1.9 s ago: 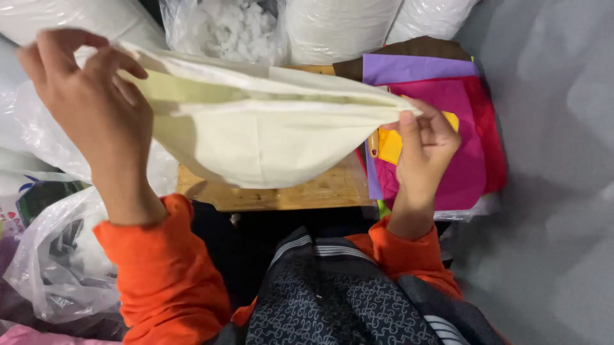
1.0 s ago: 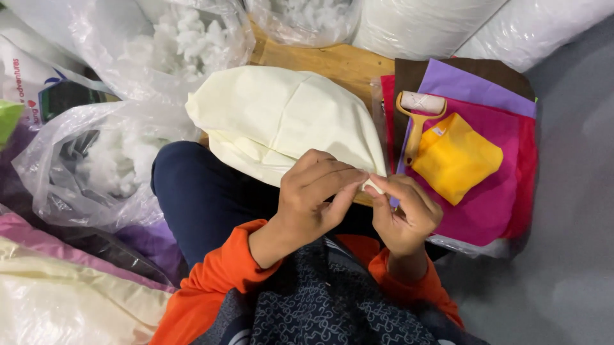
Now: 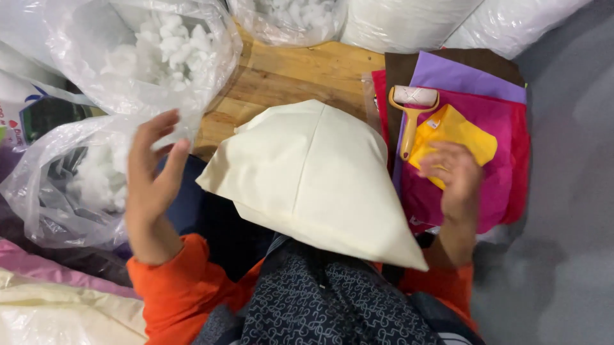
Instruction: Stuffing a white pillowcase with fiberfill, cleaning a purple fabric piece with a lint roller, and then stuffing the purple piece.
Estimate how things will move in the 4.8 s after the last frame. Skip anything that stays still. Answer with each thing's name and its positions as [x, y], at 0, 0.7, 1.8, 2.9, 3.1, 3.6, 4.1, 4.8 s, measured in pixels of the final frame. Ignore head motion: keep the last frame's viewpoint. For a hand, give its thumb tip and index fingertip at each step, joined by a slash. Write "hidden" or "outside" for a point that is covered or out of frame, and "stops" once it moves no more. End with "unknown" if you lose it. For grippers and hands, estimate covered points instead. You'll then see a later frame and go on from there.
cream-white pillow: [312, 180] [320, 135] [313, 124] [322, 121] [322, 110] stops
left hand: [186, 137]/[174, 114] [299, 126]/[274, 56] [232, 110]/[192, 87] [307, 96]/[262, 46] [312, 127]/[316, 103] [335, 101]/[337, 70] [319, 76]/[321, 43] [318, 114]/[318, 92]
right hand: [456, 153]/[436, 143] [362, 125]/[357, 119] [398, 124]/[427, 107] [358, 125]/[395, 79] [316, 129]/[322, 106] [341, 97]/[353, 69] [330, 85]/[341, 58] [328, 105]/[336, 84]

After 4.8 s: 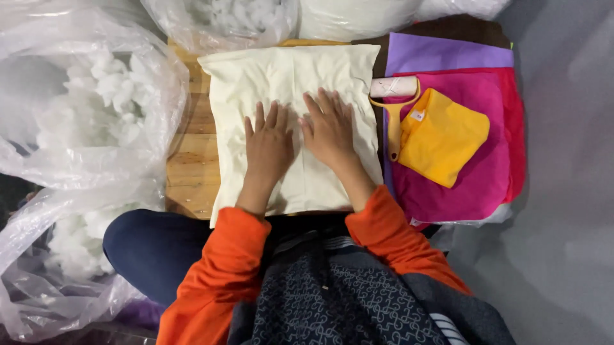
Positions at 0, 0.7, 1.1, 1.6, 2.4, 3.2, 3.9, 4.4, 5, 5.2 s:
cream-white pillow: [294, 129] [294, 129] [294, 129] [294, 129] [299, 118] [295, 134] stops
left hand: [292, 132]/[286, 108] [290, 162]/[259, 136] [272, 128]/[238, 106] [282, 104]/[249, 78] [139, 197]/[139, 159] [299, 128]/[289, 101] [280, 95]/[258, 71] [296, 149]/[285, 116] [294, 173]/[270, 138] [299, 176]/[279, 146]
right hand: [300, 122]/[304, 96] [316, 171]/[321, 143] [308, 129]/[314, 101] [303, 98]/[311, 71] [398, 156]/[465, 108] [307, 124]/[313, 96] [304, 91]/[311, 65] [299, 155]/[302, 125] [330, 171]/[343, 139] [304, 180]/[301, 154]

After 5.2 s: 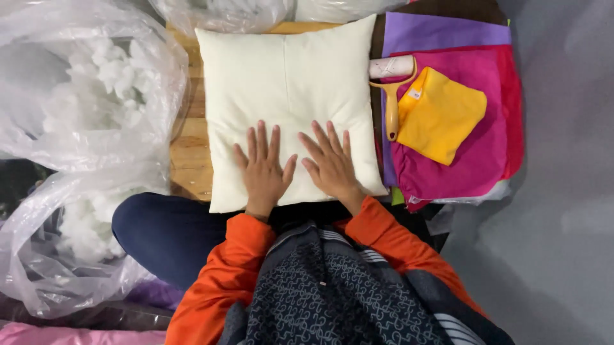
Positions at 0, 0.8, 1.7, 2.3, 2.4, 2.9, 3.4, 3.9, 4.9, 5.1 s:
clear plastic packaging bag: hidden hidden hidden hidden hidden [378, 142] [379, 139] [378, 134] [390, 111] [380, 107]
stack of colored fabric covers: [449, 113] [449, 113] [449, 113] [449, 113] [463, 128] [461, 123] [462, 110] [457, 112] [462, 109] [464, 113]
lint roller with yellow handle: [391, 86] [391, 86] [391, 86] [391, 86] [391, 86] [393, 84] [400, 75] [396, 77] [416, 67] [412, 73]
left hand: [297, 156]/[276, 126] [271, 93]/[243, 69] [259, 113]/[224, 92] [260, 136]/[228, 117] [240, 132]/[209, 117] [290, 138]/[278, 118] [363, 130]/[360, 124] [376, 134]/[379, 127] [381, 102]/[384, 102] [328, 98]/[325, 103]
right hand: [302, 160]/[298, 134] [302, 100]/[310, 72] [301, 98]/[314, 64] [325, 199]/[322, 173] [367, 176]/[370, 157] [395, 131]/[407, 108] [409, 123]/[419, 112] [401, 116]/[412, 102] [409, 111]/[433, 95] [406, 114]/[428, 99]

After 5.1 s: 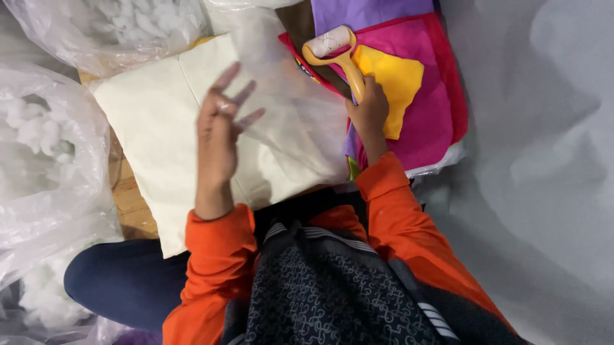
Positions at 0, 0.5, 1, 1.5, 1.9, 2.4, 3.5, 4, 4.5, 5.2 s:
cream-white pillow: [206, 139] [206, 139] [206, 139] [206, 139] [206, 139] [206, 139] [207, 133] [236, 134] [341, 124] [280, 144]
clear plastic packaging bag: [288, 105] [216, 134] [206, 144] [199, 156] [110, 173] [102, 186] [27, 190] [29, 201] [132, 177] [128, 178]
stack of colored fabric covers: [401, 86] [392, 90] [373, 93] stops
lint roller with yellow handle: [341, 58] [325, 68] stops
left hand: [232, 109]/[233, 114] [115, 187]/[132, 176] [187, 199]/[170, 197] [154, 204]/[140, 188] [32, 188]/outside [200, 160]/[171, 142] [98, 184]/[81, 168] [66, 201]/[46, 180] [218, 168]/[198, 137] [216, 175]/[204, 145]
right hand: [348, 99]/[363, 81] [334, 121]/[356, 83] [300, 164]/[307, 129] [299, 212]/[283, 154] [270, 113]/[271, 86] [213, 190]/[213, 176] [194, 153]/[213, 89] [261, 129]/[237, 91] [346, 159]/[324, 118] [281, 158]/[255, 135]

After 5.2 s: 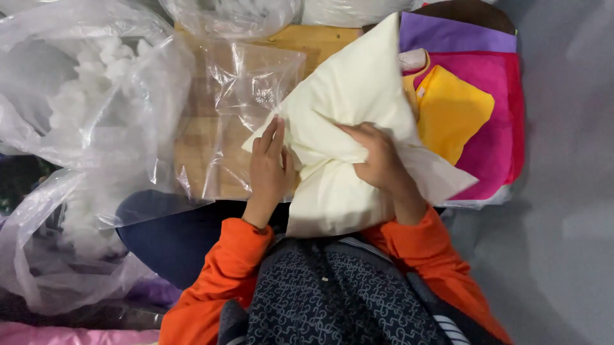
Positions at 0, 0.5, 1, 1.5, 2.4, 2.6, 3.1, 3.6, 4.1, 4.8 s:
cream-white pillow: [353, 139] [323, 147] [302, 174] [300, 155] [315, 163] [313, 156] [314, 154] [303, 141] [297, 135] [297, 134]
clear plastic packaging bag: [206, 134] [204, 133] [183, 141] [258, 85] [282, 66] [277, 68] [268, 63] [258, 60] [249, 56] [254, 57]
left hand: [281, 153]/[281, 122] [277, 155]/[273, 116] [280, 129]/[280, 89] [326, 177]/[338, 172] [249, 149]/[225, 126] [256, 156]/[251, 124] [253, 164]/[260, 125] [251, 164]/[251, 118] [295, 123]/[297, 97] [328, 100]/[335, 73]
right hand: [351, 153]/[335, 125] [327, 80]/[364, 52] [296, 126]/[308, 105] [304, 135]/[327, 104] [280, 185]/[290, 137] [294, 134]/[286, 101] [284, 151]/[293, 116] [271, 125]/[277, 83] [279, 118]/[272, 105] [308, 106]/[313, 83]

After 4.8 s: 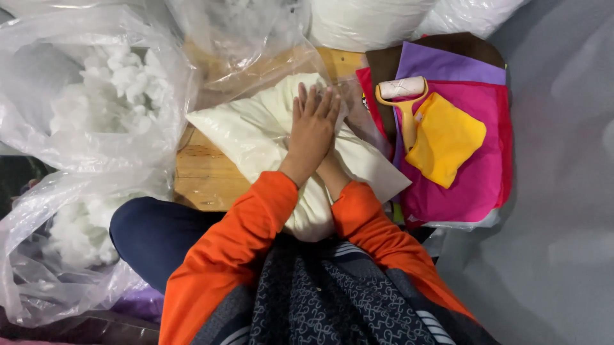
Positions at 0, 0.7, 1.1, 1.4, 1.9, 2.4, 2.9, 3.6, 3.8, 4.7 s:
cream-white pillow: [299, 151] [306, 160] [299, 140] [308, 152] [309, 140] [306, 156] [285, 116] [269, 97] [280, 115] [280, 120]
clear plastic packaging bag: [264, 77] [281, 89] [275, 90] [298, 98] [286, 88] [276, 104] [264, 98] [253, 95] [262, 106] [280, 125]
left hand: [332, 121]/[341, 96] [269, 172]/[233, 145] [248, 169]/[210, 148] [277, 178]/[273, 167] [282, 184]/[277, 172] [294, 197]/[290, 183] [309, 198]/[304, 184] [251, 172]/[232, 148] [238, 177]/[227, 162] [308, 183]/[316, 170]
right hand: [313, 125]/[318, 104] [276, 189]/[290, 138] [297, 123]/[293, 98] [313, 148]/[327, 110] [315, 118]/[321, 88] [276, 159]/[288, 119] [255, 113]/[254, 64] [248, 94]/[255, 61] [276, 137]/[261, 112] [335, 176]/[343, 171]

